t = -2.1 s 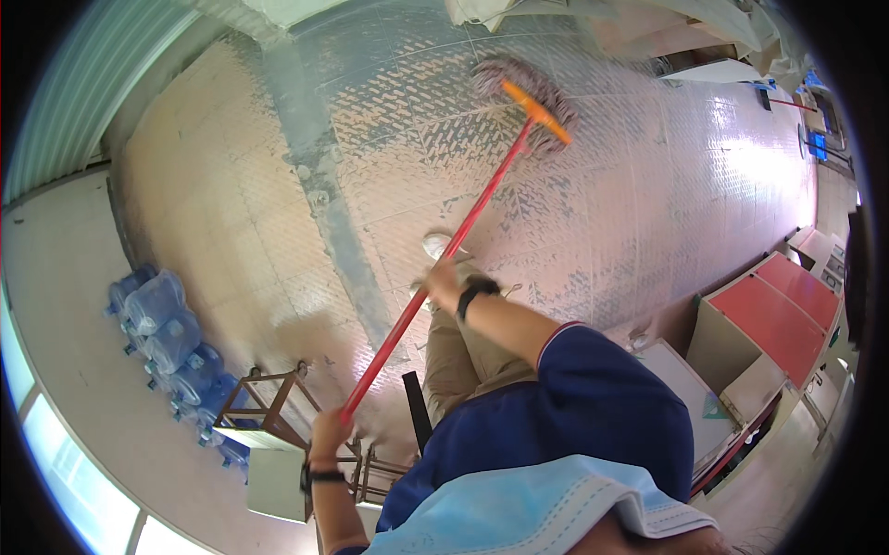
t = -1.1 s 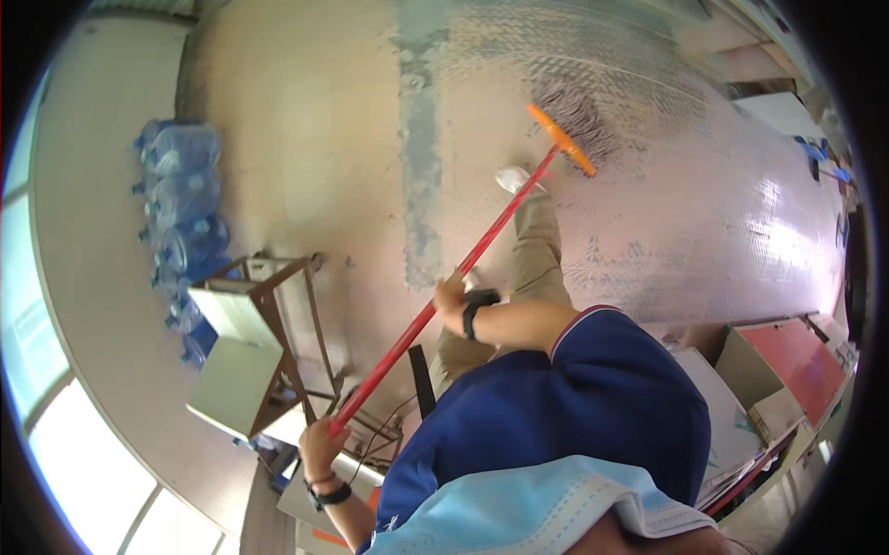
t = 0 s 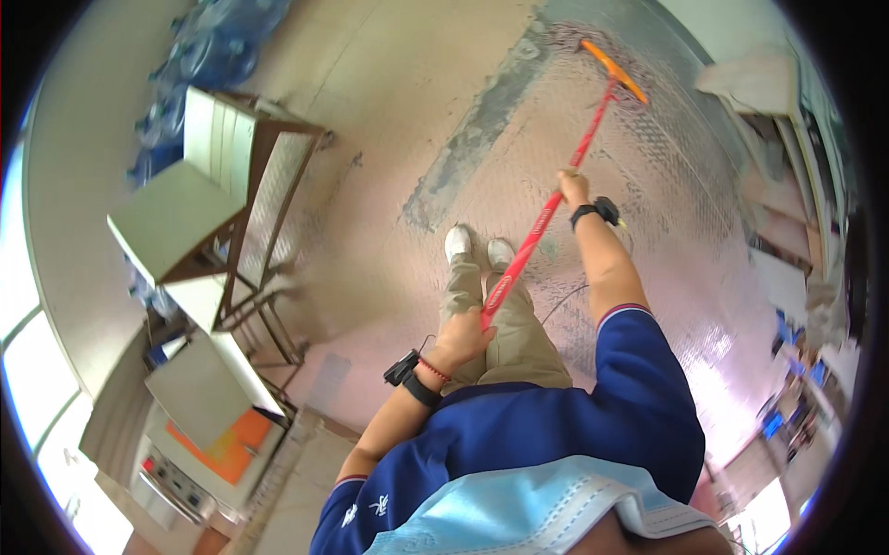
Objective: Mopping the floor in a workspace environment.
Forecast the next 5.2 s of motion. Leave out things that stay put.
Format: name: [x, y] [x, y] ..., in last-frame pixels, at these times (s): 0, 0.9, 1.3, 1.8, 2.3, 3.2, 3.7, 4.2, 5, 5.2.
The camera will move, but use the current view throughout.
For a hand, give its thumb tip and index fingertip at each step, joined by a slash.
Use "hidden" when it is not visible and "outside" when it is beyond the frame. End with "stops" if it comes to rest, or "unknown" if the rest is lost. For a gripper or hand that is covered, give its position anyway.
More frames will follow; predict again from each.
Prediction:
red-handled string mop: [579, 157] [364, 352] [376, 301] [399, 414] [372, 394] [383, 445] [373, 456] [352, 457] [363, 461] [366, 460]
wheeled cart with white stepped panels: [215, 180] [215, 180] [215, 180] [215, 180] [215, 180] [215, 180] [215, 180] [218, 219] [236, 201] [256, 180]
left hand: [491, 327]/[476, 325] [414, 552]/outside [450, 480]/[447, 481] outside [451, 522]/[447, 525] outside outside outside outside outside
right hand: [560, 172]/[562, 183] [367, 396]/[374, 388] [395, 320]/[401, 320] [424, 447]/[432, 440] [394, 406]/[399, 404] [416, 463]/[421, 455] [231, 304]/[237, 297] [167, 253]/[165, 227] [194, 191]/[184, 174] [212, 146]/[204, 127]

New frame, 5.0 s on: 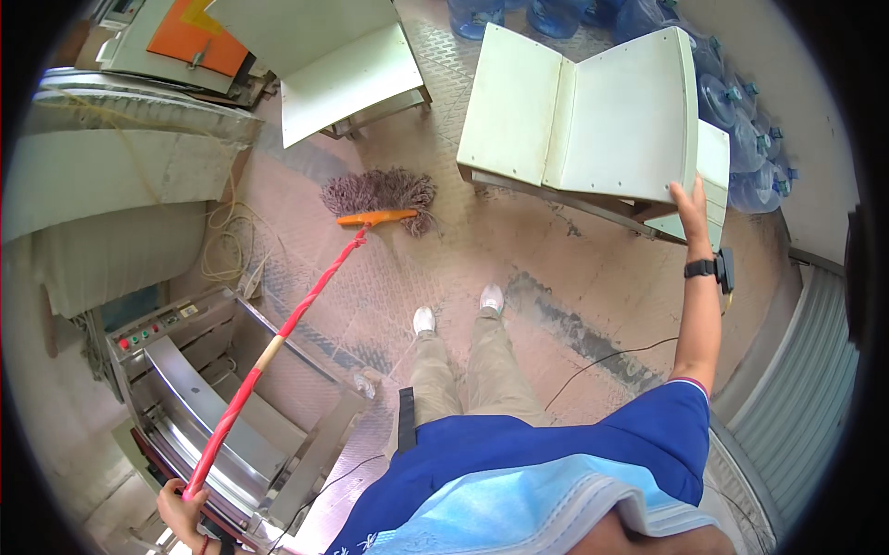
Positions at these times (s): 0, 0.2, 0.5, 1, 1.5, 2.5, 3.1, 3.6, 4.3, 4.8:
red-handled string mop: [285, 330] [285, 328] [288, 325] [289, 337] [290, 345] [318, 322] [449, 161] [478, 215] [581, 155] [528, 184]
wheeled cart with white stepped panels: [590, 132] [604, 161] [630, 220] [651, 273] [656, 278] [670, 273] stops
left hand: [204, 498]/[182, 491] [200, 492]/[181, 487] [200, 490]/[184, 486] [210, 498]/[196, 494] [222, 499]/[208, 498] [245, 500]/[232, 501] [362, 313]/[346, 315] [363, 383]/[355, 378] [465, 256]/[457, 253] [410, 326]/[401, 321]
right hand: [674, 184]/[687, 166] [701, 240]/[713, 221] [723, 302]/[734, 286] [725, 254]/[742, 244] [725, 293]/[742, 279] [306, 337]/[307, 339] [442, 169]/[444, 175] [444, 251]/[452, 253] [556, 170]/[554, 175] [509, 200]/[510, 205]

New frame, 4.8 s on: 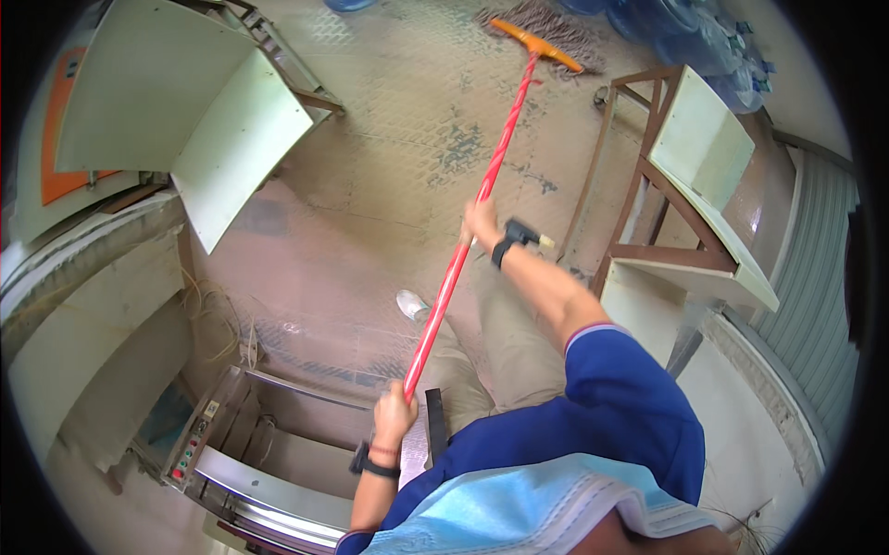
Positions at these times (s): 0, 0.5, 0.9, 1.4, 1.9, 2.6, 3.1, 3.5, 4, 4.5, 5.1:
red-handled string mop: [486, 187] [380, 175] [407, 254] [386, 344] [329, 364] [331, 364] [327, 376] [331, 386] [336, 394] [353, 399] [373, 409]
wheeled cart with white stepped panels: [671, 215] [671, 215] [671, 215] [671, 215] [669, 239] [674, 217] [680, 201] [673, 160] [630, 134] [569, 83] [550, 41]
left hand: [413, 397]/[403, 395] [411, 401]/[403, 400] [418, 466]/[411, 461] [379, 550]/[374, 551] outside outside outside outside outside outside outside
right hand: [469, 205]/[472, 210] [377, 198]/[385, 193] [403, 286]/[412, 275] [385, 431]/[392, 429] [711, 268]/[739, 253] [726, 237]/[744, 222] [735, 195]/[754, 178] [731, 100]/[752, 86] outside [685, 119]/[696, 86] [659, 19]/outside

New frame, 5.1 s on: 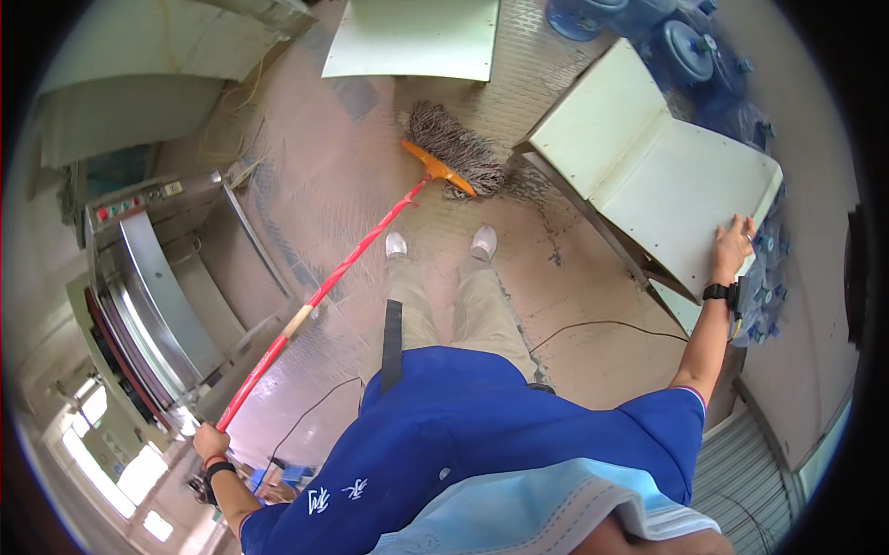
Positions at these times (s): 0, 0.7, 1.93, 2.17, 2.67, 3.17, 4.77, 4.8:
red-handled string mop: [320, 294] [313, 306] [168, 225] [147, 178] [133, 113] [129, 106] [178, 121] [180, 119]
wheeled cart with white stepped panels: [653, 180] [683, 166] stops
wheeled cart with tall white divider: [414, 37] [414, 37] [414, 37] [414, 37] outside outside [439, 52] [450, 50]
left hand: [217, 436]/[215, 433] [227, 437]/[225, 435] [136, 346]/[135, 345] [73, 303]/[78, 302] [26, 209]/[32, 207] [25, 181]/[30, 181] unknown
right hand: [723, 229]/[738, 215] [545, 231]/[554, 224] [266, 116]/[268, 120] outside outside outside [364, 143]/[362, 144] [363, 141]/[360, 143]

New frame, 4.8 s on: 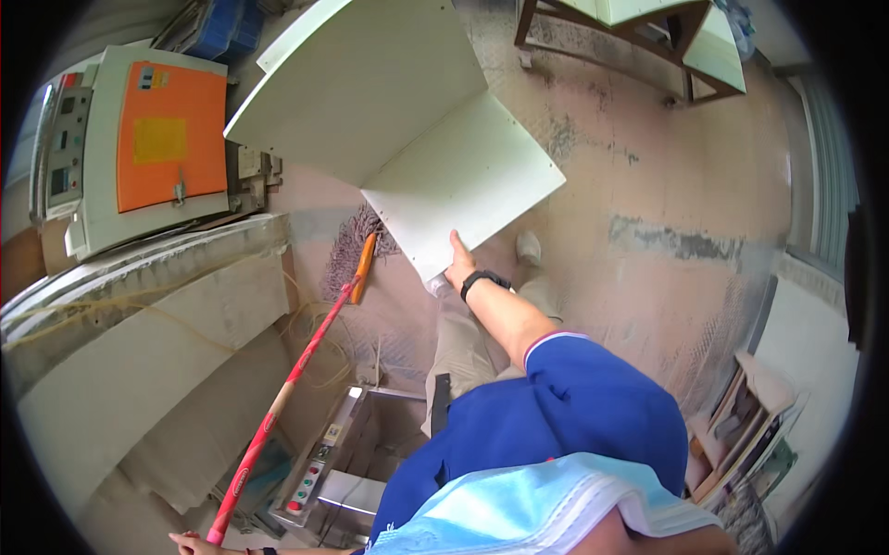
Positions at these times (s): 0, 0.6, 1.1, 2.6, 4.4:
red-handled string mop: [292, 379] [303, 385] [288, 383] [278, 384] [359, 283]
wheeled cart with tall white divider: [403, 125] [452, 116] [517, 126] [635, 90] [559, 61]
left hand: [170, 533]/[185, 534] [196, 547]/[214, 552] [169, 534]/[188, 538] [165, 531]/[178, 531] [436, 488]/[439, 497]
right hand: [448, 237]/[445, 244] [605, 160]/[601, 163] [598, 196]/[621, 148] [714, 114]/[739, 110] [366, 300]/[373, 303]

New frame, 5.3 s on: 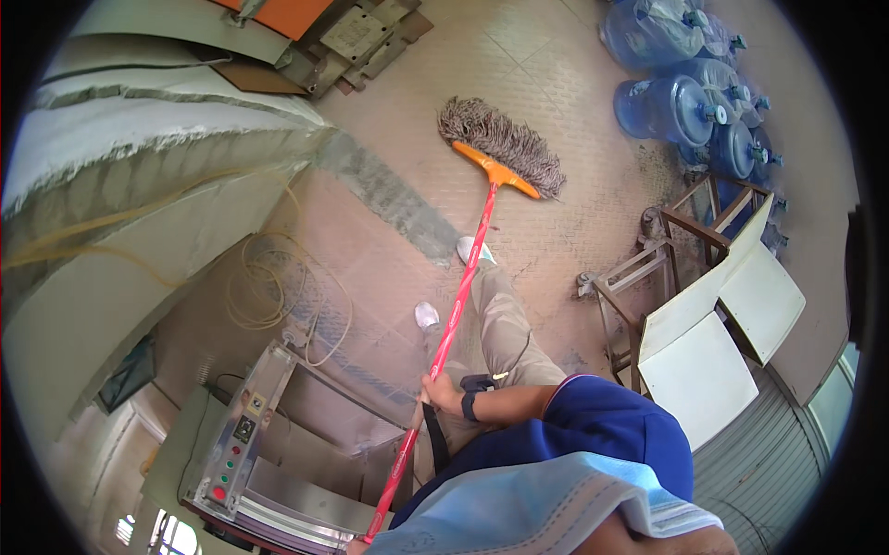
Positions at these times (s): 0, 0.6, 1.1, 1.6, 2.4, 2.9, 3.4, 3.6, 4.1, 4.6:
red-handled string mop: [456, 312] [527, 203] [445, 341] [535, 296] [372, 400] [375, 430] [330, 426] [292, 416] [274, 389] [319, 413]
left hand: [372, 536]/[366, 541] [451, 370]/[434, 373] [325, 530]/[317, 533] [410, 438]/[402, 442] [455, 512]/[453, 517] [480, 523]/[482, 525] [447, 505]/[452, 508] [363, 471]/[372, 479] [345, 420]/[354, 425] [436, 525]/[435, 530]
right hand: [424, 373]/[426, 378] [524, 170]/[524, 180] [409, 373]/[411, 377] [528, 272]/[525, 279] [390, 375]/[385, 373] [388, 419]/[395, 418] [342, 412]/[348, 410] [295, 392]/[297, 384] [317, 379]/[317, 369] [381, 472]/[388, 457]

